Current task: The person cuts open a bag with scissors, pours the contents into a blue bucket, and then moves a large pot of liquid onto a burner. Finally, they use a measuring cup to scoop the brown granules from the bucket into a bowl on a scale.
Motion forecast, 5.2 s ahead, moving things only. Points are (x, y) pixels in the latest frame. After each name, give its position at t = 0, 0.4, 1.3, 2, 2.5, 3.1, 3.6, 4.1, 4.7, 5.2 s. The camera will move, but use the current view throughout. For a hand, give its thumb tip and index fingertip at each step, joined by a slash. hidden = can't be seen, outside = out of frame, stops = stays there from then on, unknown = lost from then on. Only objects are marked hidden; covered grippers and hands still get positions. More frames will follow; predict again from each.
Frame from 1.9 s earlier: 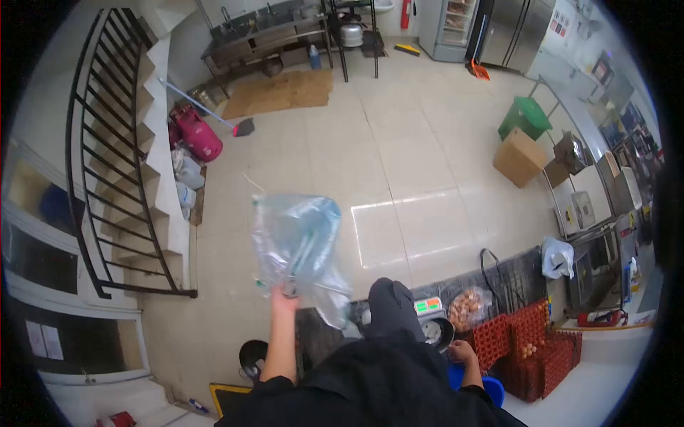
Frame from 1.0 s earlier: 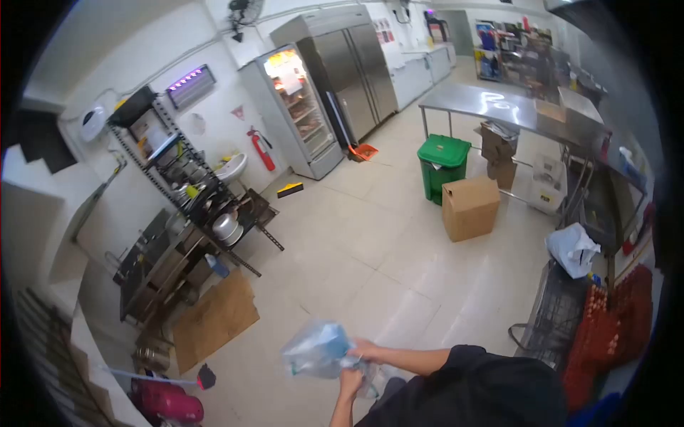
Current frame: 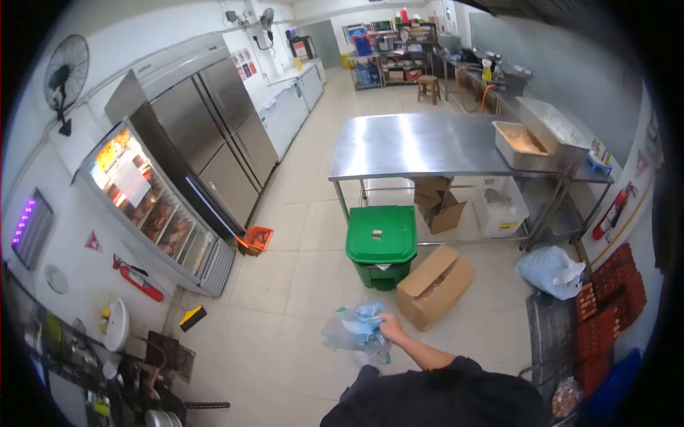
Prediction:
clear plastic bag with blue print: (358, 333) (398, 280) (383, 253) (383, 233) hidden hidden hidden hidden hidden hidden
left hand: (309, 418)/(312, 420) (273, 286)/(275, 288) (274, 262)/(273, 266) (296, 226)/(296, 227) (372, 298)/(370, 299) (489, 357)/(484, 355) outside outside unknown
right hand: (376, 319)/(369, 313) (412, 284)/(414, 279) (371, 244)/(379, 239) (348, 283)/(348, 288) (330, 408)/(331, 407) outside outside unknown

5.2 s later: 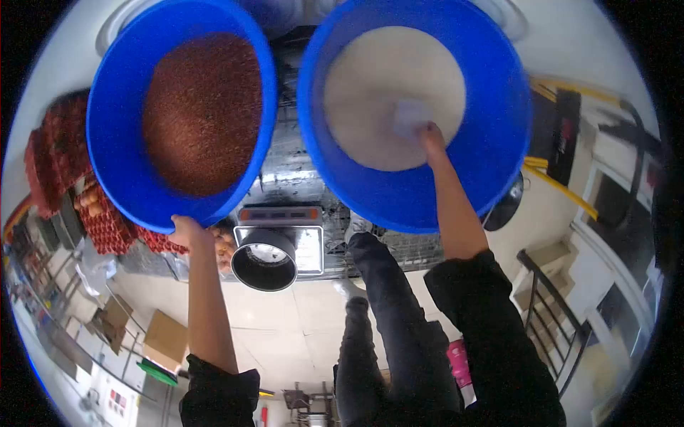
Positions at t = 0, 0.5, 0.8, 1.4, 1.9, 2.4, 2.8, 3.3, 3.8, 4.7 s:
translucent plastic measuring cup: (410, 118) (385, 130) (162, 103) (168, 179) (143, 142) (134, 176) (170, 244) (235, 304) (240, 304) (180, 140)
blue bucket of brown granules: (182, 112) (186, 121) (169, 129) (152, 140) (145, 146) (145, 156) (150, 229) (180, 277) (180, 277) (156, 149)
left hand: (173, 209)/(174, 210) (173, 214)/(171, 224) (168, 217)/(165, 229) (168, 220)/(166, 228) (167, 220)/(163, 229) (168, 220)/(164, 228) (176, 233)/(176, 233) (337, 346)/(340, 347) (282, 339)/(285, 337) (151, 220)/(150, 226)
right hand: (413, 128)/(420, 121) (426, 128)/(411, 127) (208, 62)/(219, 62) (177, 153)/(199, 129) (166, 142)/(159, 117) (142, 139)/(151, 133) (153, 237)/(155, 215) (248, 292)/(227, 283) (252, 293)/(234, 285) (211, 136)/(191, 113)

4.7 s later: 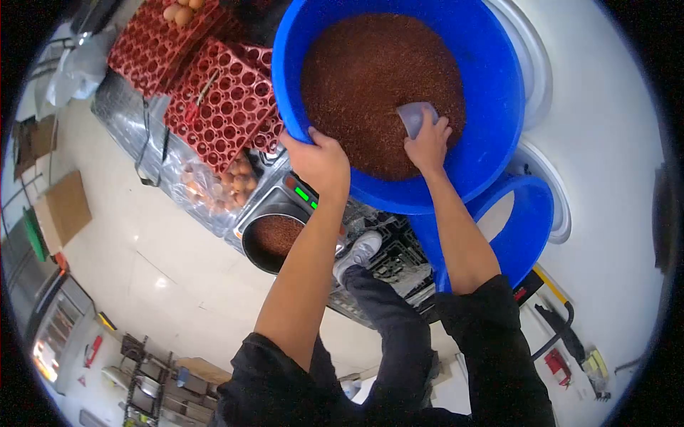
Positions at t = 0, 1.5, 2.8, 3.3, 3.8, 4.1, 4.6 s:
translucent plastic measuring cup: (418, 120) (328, 192) (488, 97) (453, 104) (303, 209) (335, 202) (484, 162)
blue bucket of brown granules: (398, 94) (396, 108) stops
left hand: (312, 131)/(294, 130) (249, 352)/(252, 351) (278, 320)/(281, 318) (265, 274)/(270, 268) (261, 280)/(268, 274) (261, 299)/(265, 294) (256, 341)/(259, 341)
right hand: (415, 138)/(429, 108) (274, 277)/(265, 260) (431, 194)/(464, 165) (401, 220)/(430, 188) (273, 266)/(269, 248) (283, 273)/(291, 252) (388, 281)/(395, 245)

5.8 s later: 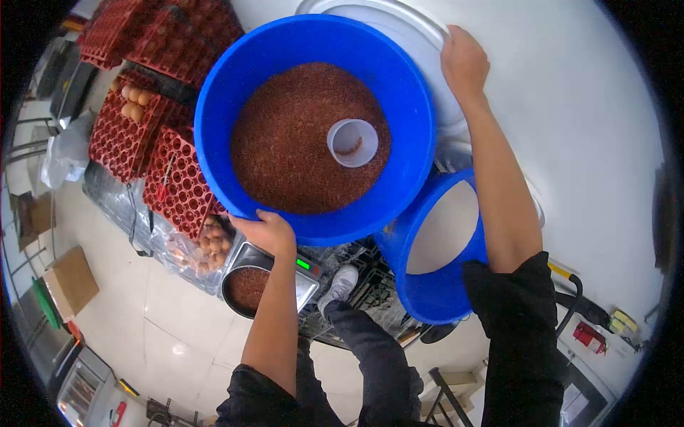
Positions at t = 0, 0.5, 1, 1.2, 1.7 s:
blue bucket of brown granules: (315, 130) (317, 130) (316, 138) (315, 145) (398, 189)
large round silver lid: (404, 59) (405, 52) (413, 77) (455, 98) (317, 199)
left hand: (257, 215)/(231, 211) (256, 213)/(230, 209) (259, 233)/(228, 231) (263, 240)/(233, 239) (213, 279)/(237, 252)
right hand: (448, 31)/(449, 25) (451, 31)/(447, 21) (478, 47)/(474, 36) (531, 27)/(520, 9) (330, 298)/(315, 285)

